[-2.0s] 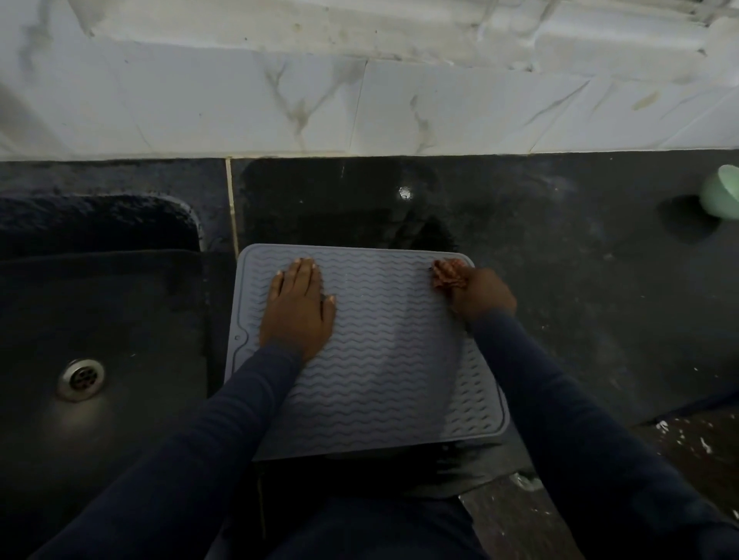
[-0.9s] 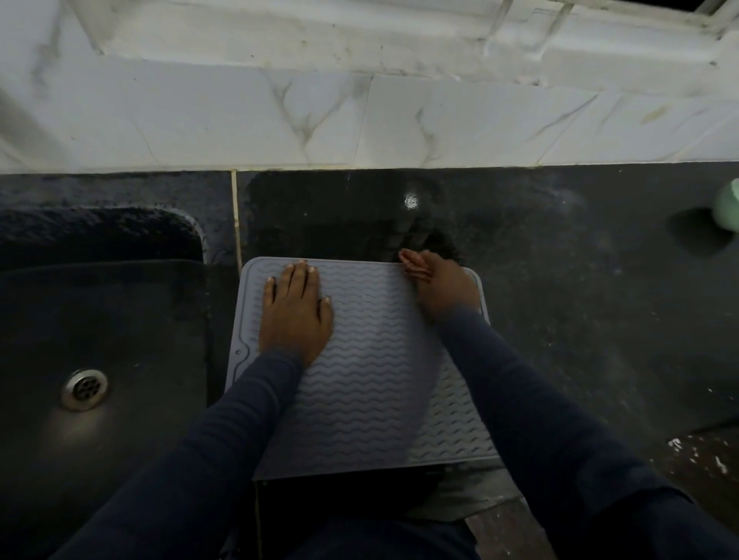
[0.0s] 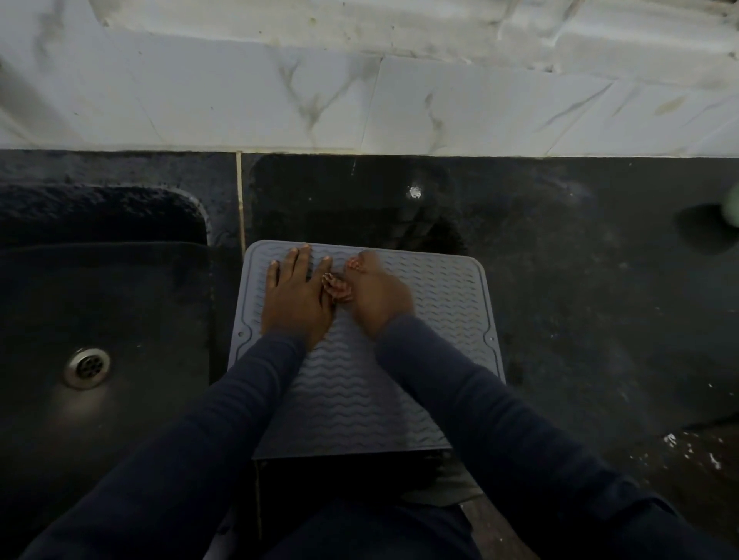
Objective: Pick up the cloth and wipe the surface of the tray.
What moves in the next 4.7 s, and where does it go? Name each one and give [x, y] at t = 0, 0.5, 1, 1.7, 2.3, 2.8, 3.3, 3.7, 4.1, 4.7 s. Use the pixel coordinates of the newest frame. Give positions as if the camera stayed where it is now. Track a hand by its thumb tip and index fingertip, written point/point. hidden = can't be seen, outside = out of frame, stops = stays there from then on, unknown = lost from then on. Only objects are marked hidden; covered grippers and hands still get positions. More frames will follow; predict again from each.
red checkered cloth: [341, 284] [342, 291] [361, 282] [368, 256] [381, 256] [374, 292] [387, 312] [484, 308] [442, 294] [381, 240]
left hand: [328, 283]/[324, 254] [327, 285]/[324, 256] [328, 282]/[324, 255] [353, 284]/[342, 254] [353, 284]/[348, 258] [352, 286]/[348, 258] [349, 284]/[346, 259] [350, 300]/[340, 271] [349, 303]/[338, 273] [382, 275]/[361, 249]
right hand: [340, 278]/[348, 273] [344, 286]/[349, 279] [350, 277]/[363, 283] [363, 260]/[378, 260] [375, 255]/[387, 260] [367, 287]/[378, 291] [377, 305]/[386, 318] [481, 301]/[493, 312] [434, 289]/[437, 293] [381, 246]/[387, 252]

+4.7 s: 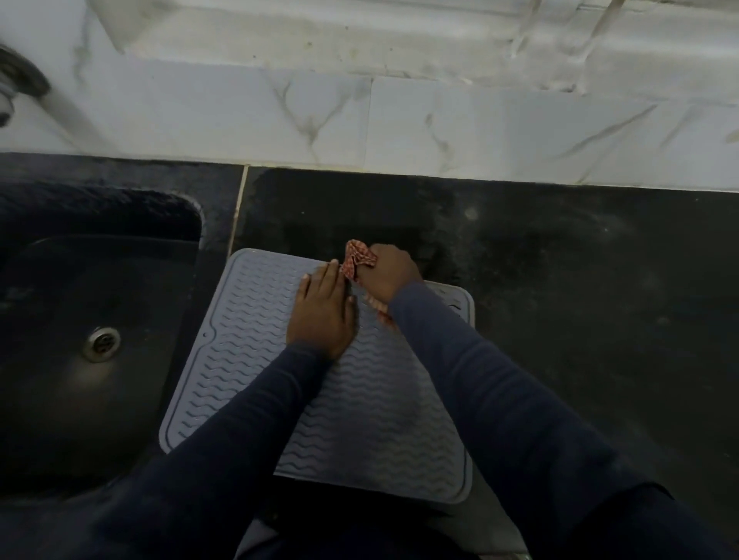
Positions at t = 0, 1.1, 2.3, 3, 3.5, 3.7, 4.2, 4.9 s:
red checkered cloth: [359, 260] [491, 288] [473, 377] [467, 426] [453, 487] [316, 432] [434, 407] [328, 330]
left hand: [352, 295]/[340, 267] [421, 311]/[419, 276] [454, 318]/[453, 285] [448, 402]/[453, 367] [429, 396]/[438, 357] [311, 368]/[316, 337] [289, 381]/[296, 343] [293, 381]/[300, 340]
right hand: [358, 266]/[365, 272] [496, 291]/[495, 276] [475, 379]/[459, 364] [456, 423]/[461, 410] [442, 487]/[444, 478] [296, 444]/[320, 430] [421, 397]/[437, 401] [307, 342]/[328, 324]

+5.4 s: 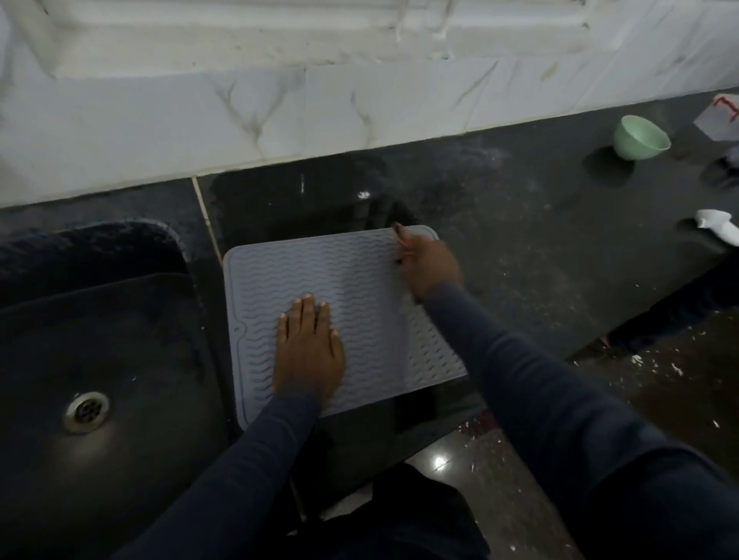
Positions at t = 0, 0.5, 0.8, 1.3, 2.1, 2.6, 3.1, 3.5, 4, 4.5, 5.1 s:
red checkered cloth: [405, 246] [408, 232] [362, 282] [416, 319] [482, 273] [366, 304] [399, 349] [436, 388] [496, 318] [360, 235] [452, 228]
left hand: [333, 331]/[320, 304] [334, 330]/[320, 305] [335, 330]/[320, 307] [334, 331]/[319, 306] [339, 330]/[319, 307] [385, 298]/[375, 301] [389, 374]/[403, 363] [353, 353]/[317, 337] [356, 350]/[313, 337] [364, 267]/[338, 250] [373, 268]/[345, 256]
right hand: [393, 250]/[395, 237] [406, 233]/[403, 232] [358, 294]/[363, 292] [413, 340]/[403, 320] [485, 275]/[489, 270] [382, 340]/[366, 327] [391, 357]/[378, 355] [440, 383]/[421, 384] [487, 331]/[488, 330] [363, 234]/[349, 227] [452, 228]/[451, 232]

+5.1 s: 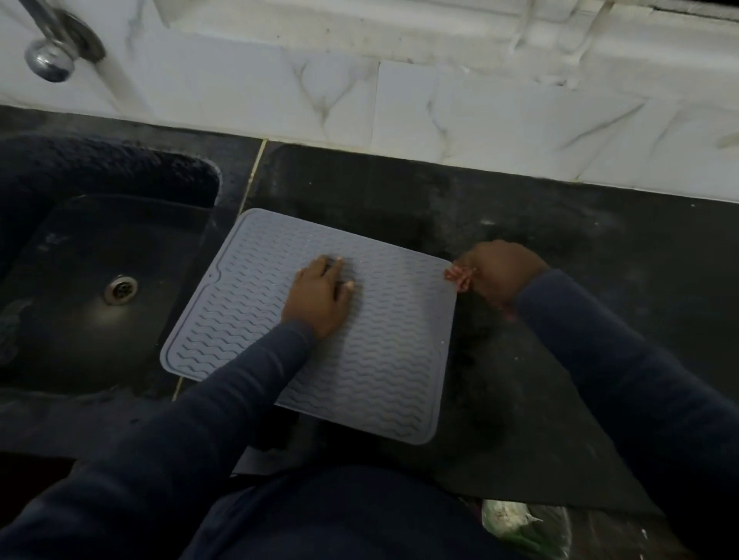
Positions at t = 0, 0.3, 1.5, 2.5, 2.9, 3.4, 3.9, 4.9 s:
red checkered cloth: [462, 276] [352, 344] [322, 365] [192, 358] [300, 391] [326, 418] [224, 374] [188, 350]
left hand: [351, 279]/[339, 256] [345, 316]/[353, 337] [328, 400]/[320, 380] [193, 368]/[191, 337] [301, 393]/[298, 376] [328, 425]/[322, 407] [234, 374]/[223, 358] [198, 347]/[180, 339]
right hand: [459, 275]/[461, 280] [350, 315]/[343, 316] [349, 327]/[347, 311] [350, 341]/[356, 316] [353, 344]/[358, 320] [355, 348]/[358, 323] [354, 350]/[357, 323] [328, 331]/[342, 307]

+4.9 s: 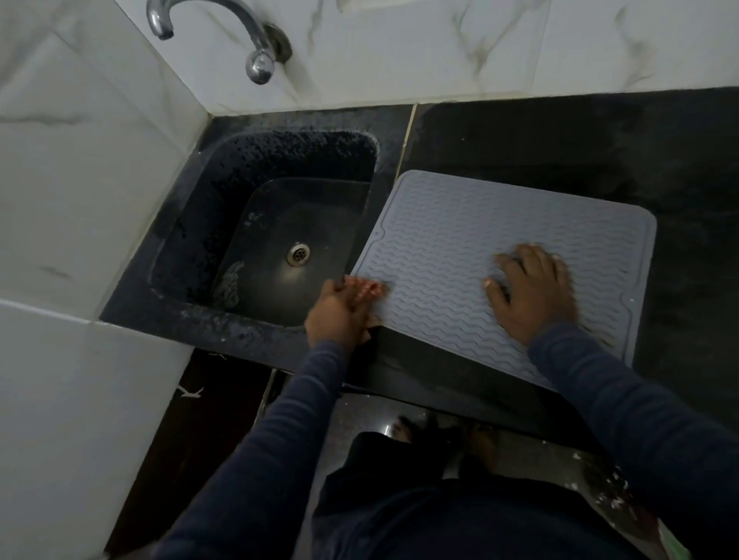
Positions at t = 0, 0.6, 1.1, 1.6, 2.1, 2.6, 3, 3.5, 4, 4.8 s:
red checkered cloth: [365, 294] [382, 287] [400, 289] [432, 313] [446, 330] [479, 347] [395, 296] [382, 284] [365, 278] [473, 287]
left hand: [373, 292]/[357, 286] [388, 289]/[379, 277] [411, 296]/[403, 284] [439, 315]/[435, 301] [451, 339]/[448, 322] [473, 358]/[474, 342] [400, 293]/[387, 282] [391, 285]/[378, 275] [374, 273]/[358, 266] [481, 286]/[467, 276]
right hand: [492, 283]/[503, 261] [505, 274]/[507, 250] [505, 277]/[505, 253] [507, 277]/[505, 254] [507, 278]/[505, 256] [507, 277]/[505, 255] [506, 276]/[505, 256] [506, 277]/[505, 258] [503, 256]/[514, 235] [509, 249]/[512, 233]

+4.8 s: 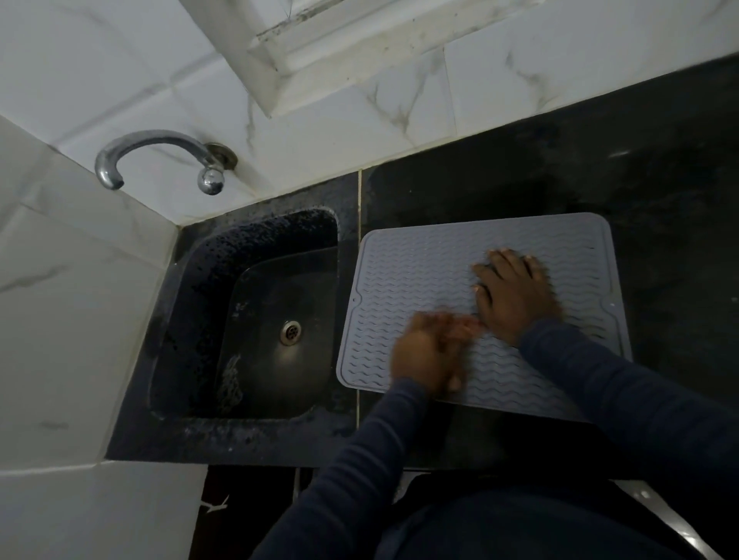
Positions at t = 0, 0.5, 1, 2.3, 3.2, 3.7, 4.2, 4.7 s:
red checkered cloth: [457, 333] [397, 320] [338, 325] [451, 309] [387, 321] [427, 309] [482, 310] [468, 306]
left hand: [464, 331]/[449, 322] [408, 312]/[393, 311] [342, 307]/[333, 315] [455, 308]/[445, 298] [394, 317]/[386, 309] [433, 307]/[425, 294] [486, 316]/[472, 306] [467, 308]/[458, 297]
right hand: [480, 286]/[480, 267] [482, 288]/[481, 273] [483, 284]/[480, 270] [485, 284]/[480, 268] [494, 275]/[488, 266] [490, 259]/[490, 265] [490, 263]/[488, 246] [488, 266]/[485, 247]

